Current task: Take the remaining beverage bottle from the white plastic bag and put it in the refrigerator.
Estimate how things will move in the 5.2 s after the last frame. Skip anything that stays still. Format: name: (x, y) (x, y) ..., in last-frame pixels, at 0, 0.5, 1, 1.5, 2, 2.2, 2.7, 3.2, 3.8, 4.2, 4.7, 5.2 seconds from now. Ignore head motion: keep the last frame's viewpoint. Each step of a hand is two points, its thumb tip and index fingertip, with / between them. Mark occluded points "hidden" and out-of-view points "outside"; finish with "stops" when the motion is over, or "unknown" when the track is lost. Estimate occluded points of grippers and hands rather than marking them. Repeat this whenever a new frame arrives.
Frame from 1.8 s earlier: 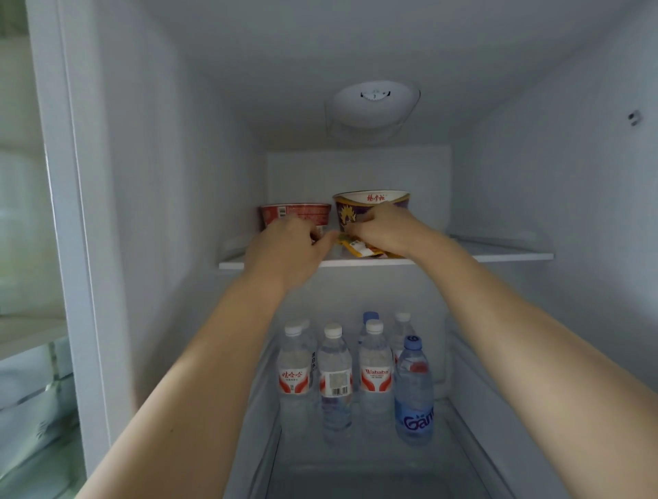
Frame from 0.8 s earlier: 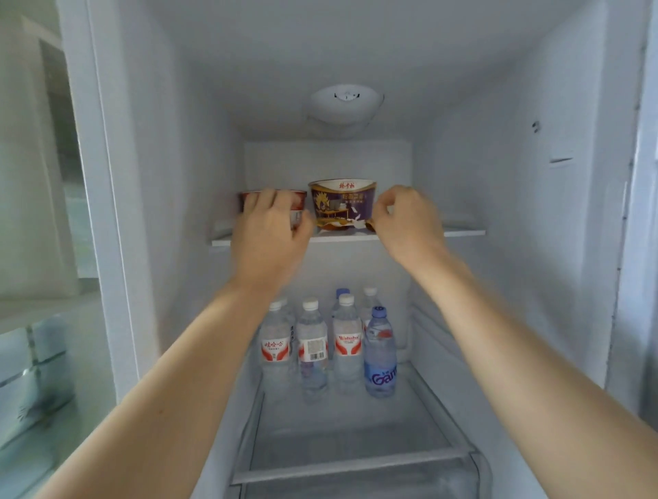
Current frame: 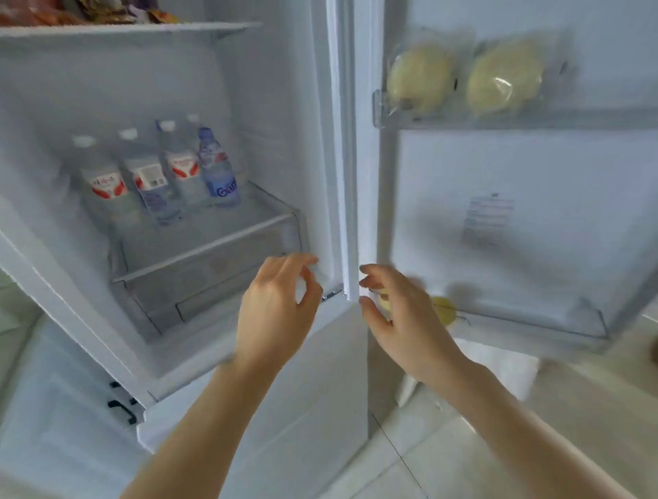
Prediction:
left hand: (308, 278)/(313, 261) outside outside outside (630, 283)/(629, 282) (619, 263)/(617, 263) (540, 220)/(538, 218) (489, 195)/(486, 196) (454, 217)/(440, 215) (453, 228)/(437, 223) (451, 228)/(438, 218) (459, 210)/(439, 204)
right hand: (362, 299)/(359, 270) outside outside outside outside/(655, 265) (648, 249)/(635, 245) (579, 213)/(569, 211) (520, 191)/(511, 191) (470, 203)/(467, 205) (463, 207)/(471, 215) (460, 213)/(474, 213) (468, 199)/(468, 202)

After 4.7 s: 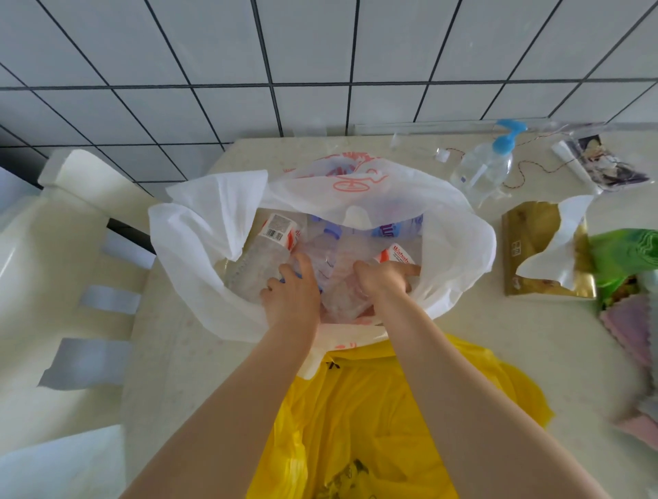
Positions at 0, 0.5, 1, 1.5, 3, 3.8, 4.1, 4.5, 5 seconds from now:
blue-capped Ganten water bottle: (311, 257) (309, 258) (290, 330) outside hidden hidden hidden hidden hidden
white-capped Wahaha water bottle with red label: (372, 276) (365, 276) (406, 390) outside hidden hidden hidden hidden hidden
left hand: (304, 292)/(295, 252) (327, 276)/(294, 229) (329, 400)/(261, 328) outside unknown
right hand: (365, 262)/(413, 270) (349, 273)/(379, 261) (378, 438)/(406, 323) outside unknown

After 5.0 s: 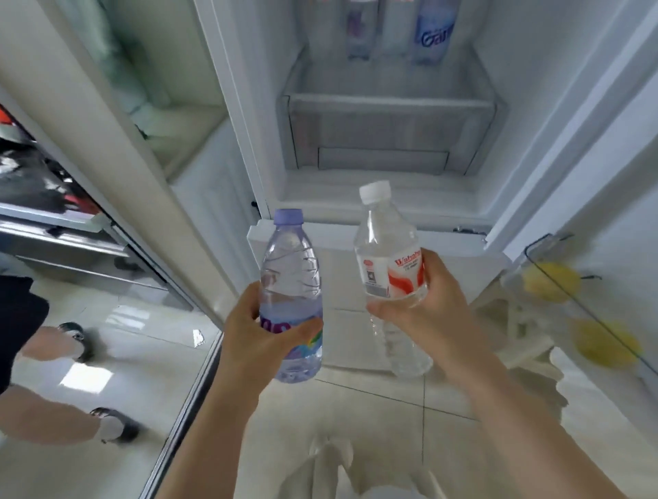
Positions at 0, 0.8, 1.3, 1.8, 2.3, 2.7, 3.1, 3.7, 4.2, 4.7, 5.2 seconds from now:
blue-capped Ganten water bottle: (291, 298) (326, 57) (326, 34) (324, 55) (320, 44) (316, 41) (316, 46) (322, 33) (322, 33) hidden hidden
white-capped Wahaha water bottle with red label: (393, 280) (421, 46) (412, 17) (394, 40) (376, 30) (367, 26) (368, 26) (368, 26) (368, 26) hidden hidden
left hand: (319, 327)/(288, 294) (352, 57)/(322, 18) (355, 22)/outside (348, 46)/(316, 13) (344, 45)/(305, 6) (340, 44)/(302, 7) (327, 66)/(305, 36) (347, 137)/(356, 123) (384, 314)/(399, 314) outside outside
right hand: (366, 303)/(393, 256) (378, 30)/outside outside (360, 39)/outside (348, 44)/outside (338, 40)/outside (355, 52)/(387, 19) (391, 144)/(406, 123) (431, 332)/(446, 314) outside outside

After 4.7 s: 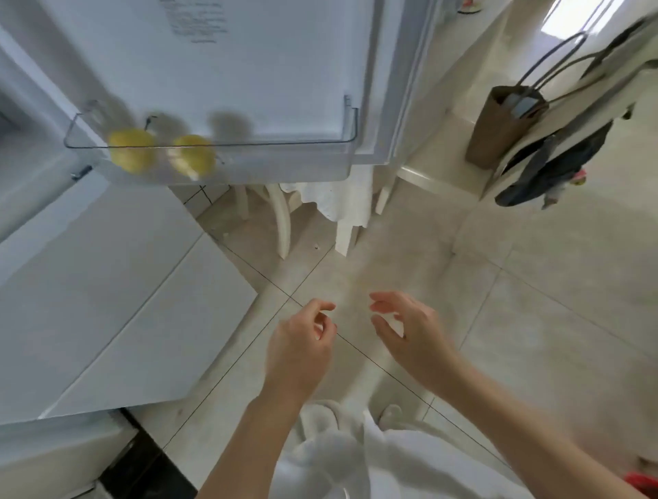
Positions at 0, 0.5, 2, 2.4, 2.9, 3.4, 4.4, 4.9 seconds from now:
white-capped Wahaha water bottle with red label: hidden hidden (244, 30) (244, 30) (244, 30) (247, 32) (256, 30) outside
blue-capped Ganten water bottle: hidden hidden (274, 10) (274, 10) (274, 10) (268, 12) (285, 36) outside
left hand: (329, 318)/(337, 306) (481, 286)/(485, 275) (393, 40)/(393, 39) outside outside (254, 33)/(230, 28) (270, 30)/(252, 38) outside
right hand: (373, 317)/(369, 296) (522, 294)/(515, 278) (422, 32)/(412, 36) outside outside outside (298, 25)/(285, 12) outside

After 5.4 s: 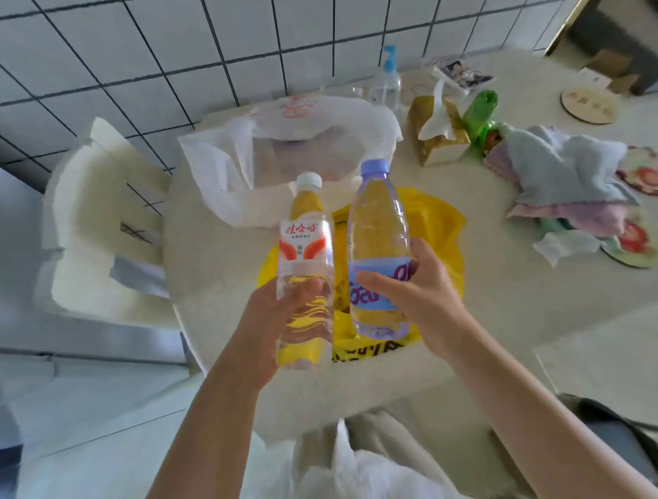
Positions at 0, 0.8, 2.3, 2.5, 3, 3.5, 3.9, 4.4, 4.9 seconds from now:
white-capped Wahaha water bottle with red label: (305, 273) outside outside outside outside hidden hidden hidden outside
blue-capped Ganten water bottle: (377, 252) outside outside outside outside outside outside outside outside
left hand: (330, 292)/(330, 289) outside outside outside outside outside outside outside outside
right hand: (355, 278)/(381, 251) outside outside outside outside outside outside outside outside

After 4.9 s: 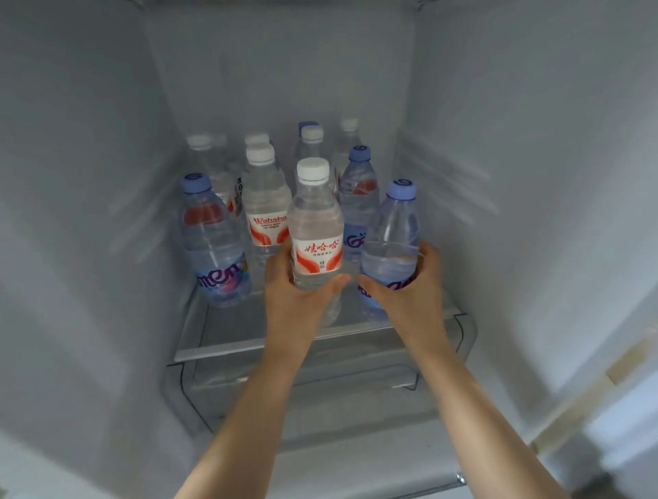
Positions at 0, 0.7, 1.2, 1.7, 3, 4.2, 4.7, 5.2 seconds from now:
white-capped Wahaha water bottle with red label: (317, 243) (327, 229) (323, 211) (322, 214) hidden hidden hidden hidden
blue-capped Ganten water bottle: (390, 252) (377, 242) (369, 229) (368, 226) hidden hidden hidden hidden
left hand: (346, 277)/(309, 238) (343, 289)/(304, 251) (336, 267)/(295, 233) (322, 302)/(305, 256) unknown
right hand: (357, 280)/(401, 241) (354, 281)/(387, 239) (347, 264)/(378, 226) (358, 274)/(379, 245) unknown

